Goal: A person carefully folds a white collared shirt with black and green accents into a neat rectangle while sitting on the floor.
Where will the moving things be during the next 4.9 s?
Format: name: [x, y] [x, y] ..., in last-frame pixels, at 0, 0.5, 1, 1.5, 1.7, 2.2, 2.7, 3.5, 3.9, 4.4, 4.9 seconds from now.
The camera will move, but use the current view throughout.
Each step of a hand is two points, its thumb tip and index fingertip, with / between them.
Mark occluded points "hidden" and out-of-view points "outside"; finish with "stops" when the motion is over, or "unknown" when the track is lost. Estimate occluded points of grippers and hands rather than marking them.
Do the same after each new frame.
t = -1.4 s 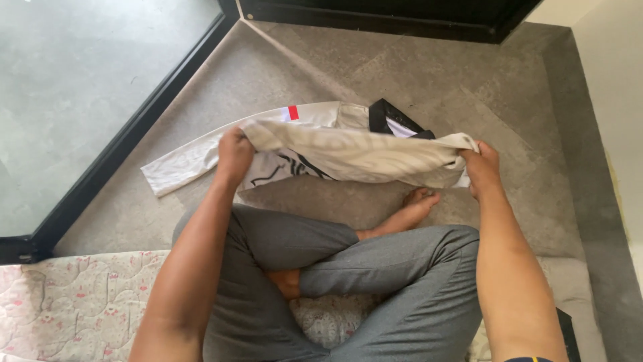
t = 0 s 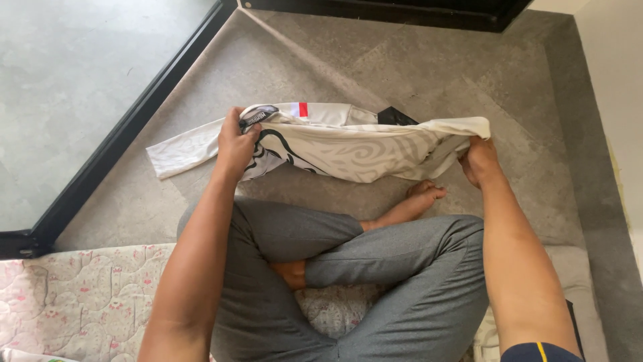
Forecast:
white long-sleeved shirt with black collar: [337, 146] [334, 168] [339, 141] [325, 125] [327, 125] [326, 118] [327, 115] [330, 113] [335, 116] [334, 118] [333, 122]
left hand: [258, 126]/[253, 114] [260, 158]/[271, 144] [246, 100]/[228, 76] [297, 184]/[301, 159] [292, 193]/[303, 155] [292, 146]/[299, 145] [291, 136]/[299, 128] [313, 141]/[302, 116] [325, 162]/[325, 143] [291, 137]/[298, 133] [276, 137]/[282, 133]
right hand: [467, 133]/[466, 127] [449, 150]/[457, 148] [451, 112]/[482, 96] [378, 184]/[377, 179] [372, 179]/[376, 157] [394, 152]/[390, 150] [362, 171]/[361, 151] [356, 155]/[362, 129] [331, 182]/[335, 142] [351, 156]/[343, 145] [374, 163]/[368, 144]

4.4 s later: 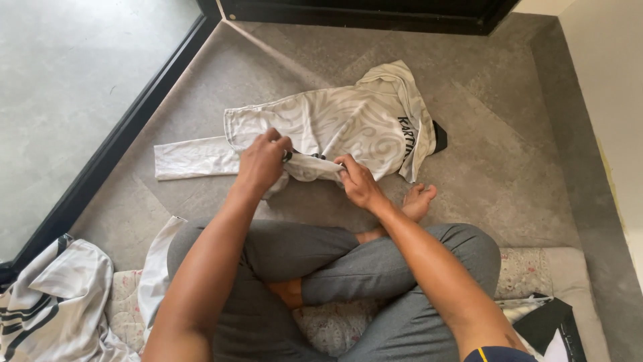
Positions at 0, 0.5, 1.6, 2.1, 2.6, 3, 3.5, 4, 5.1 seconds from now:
white long-sleeved shirt with black collar: [323, 136] [323, 140] [328, 137] [334, 165] [330, 156] [321, 152] [327, 143] [328, 142] [336, 136]
left hand: [281, 156]/[288, 152] [264, 161]/[271, 156] [199, 139]/[207, 130] [239, 219]/[249, 203] [279, 170]/[267, 154] [278, 159]/[268, 148] [284, 171]/[267, 137] [288, 185]/[289, 181] [240, 170]/[237, 161]
right hand: [343, 173]/[334, 162] [366, 178]/[360, 159] [467, 141]/[471, 124] [428, 194]/[435, 187] [378, 171]/[384, 154] [377, 176]/[383, 150] [381, 172]/[384, 148] [395, 184]/[394, 179] [471, 138]/[464, 138]

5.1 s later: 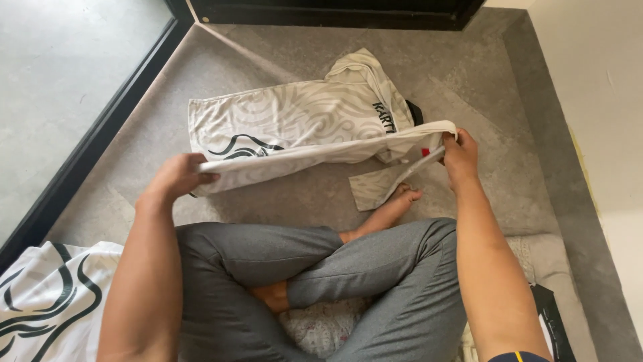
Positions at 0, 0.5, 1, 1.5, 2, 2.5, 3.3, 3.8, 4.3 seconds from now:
white long-sleeved shirt with black collar: [311, 139] [312, 138] [305, 162] [300, 148] [293, 143] [297, 138] [292, 140] [296, 141] [297, 141]
left hand: [215, 178]/[211, 169] [195, 168]/[197, 152] [230, 195]/[217, 183] [247, 185]/[233, 152] [251, 185]/[236, 151] [252, 185]/[238, 148] [256, 190]/[241, 149] [254, 189]/[243, 150] [247, 196]/[242, 147]
right hand: [447, 134]/[441, 134] [489, 137]/[491, 122] [418, 178]/[420, 150] [367, 164]/[374, 147] [369, 163]/[372, 161] [421, 155]/[422, 156] [431, 157]/[429, 154] [412, 150]/[422, 146] [407, 149]/[415, 151]

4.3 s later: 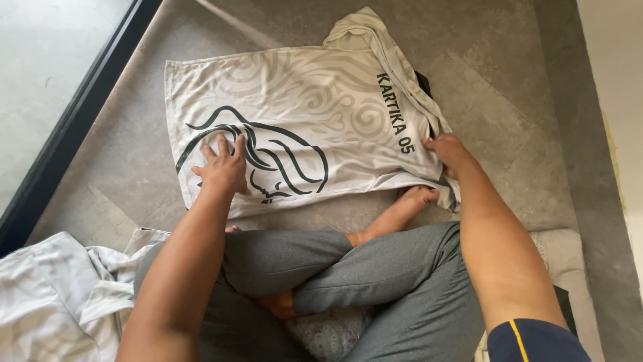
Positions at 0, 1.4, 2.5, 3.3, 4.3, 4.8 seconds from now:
left hand: [248, 192]/[240, 136] [262, 177]/[240, 141] [266, 174]/[241, 140] stops
right hand: [424, 138]/[432, 139] [431, 134]/[443, 118] [428, 119]/[446, 103] [393, 116]/[413, 93] [418, 118]/[420, 122] [437, 130]/[445, 108]

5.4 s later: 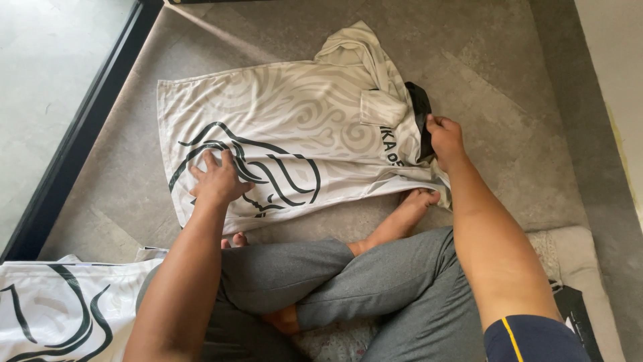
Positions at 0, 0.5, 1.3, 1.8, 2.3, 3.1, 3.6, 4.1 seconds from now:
white long-sleeved shirt with black collar: [296, 141] [298, 140] [297, 140] [297, 142] [296, 139] [297, 147] [302, 159] [299, 159]
left hand: [252, 183]/[228, 156] [254, 181]/[228, 156] [256, 181]/[228, 155] [256, 183]/[227, 155] [261, 191]/[237, 151] [265, 206]/[268, 196] [248, 230]/[253, 215] [197, 223]/[190, 207]
right hand: [429, 116]/[427, 118] [436, 126]/[439, 115] [428, 134]/[433, 122] [429, 126]/[437, 122] [372, 159]/[394, 138] [375, 210]/[375, 171] [422, 207]/[422, 203] [418, 200]/[425, 176]

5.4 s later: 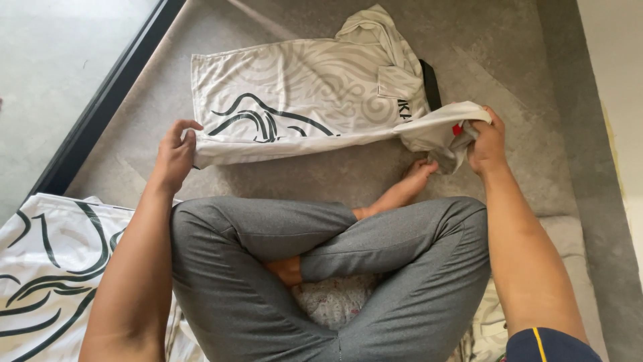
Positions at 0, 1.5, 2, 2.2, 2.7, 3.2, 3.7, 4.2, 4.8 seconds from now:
white long-sleeved shirt with black collar: [313, 113] [311, 112] [309, 115] [304, 103] [305, 106] [299, 107] [307, 106] [305, 105] [308, 113]
left hand: [188, 131]/[199, 128] [200, 140]/[199, 137] [199, 139]/[196, 137] [210, 140]/[185, 131] [208, 170]/[185, 141] [200, 164]/[185, 147] [205, 170]/[180, 146] [199, 170]/[181, 158] [193, 178]/[187, 173]
right hand: [471, 117]/[469, 117] [454, 112]/[458, 113] [415, 126]/[428, 108] [418, 93]/[464, 62] [413, 150]/[429, 128] [415, 90]/[434, 58] [414, 149]/[419, 126] [437, 138]/[441, 137] [427, 144]/[433, 141]

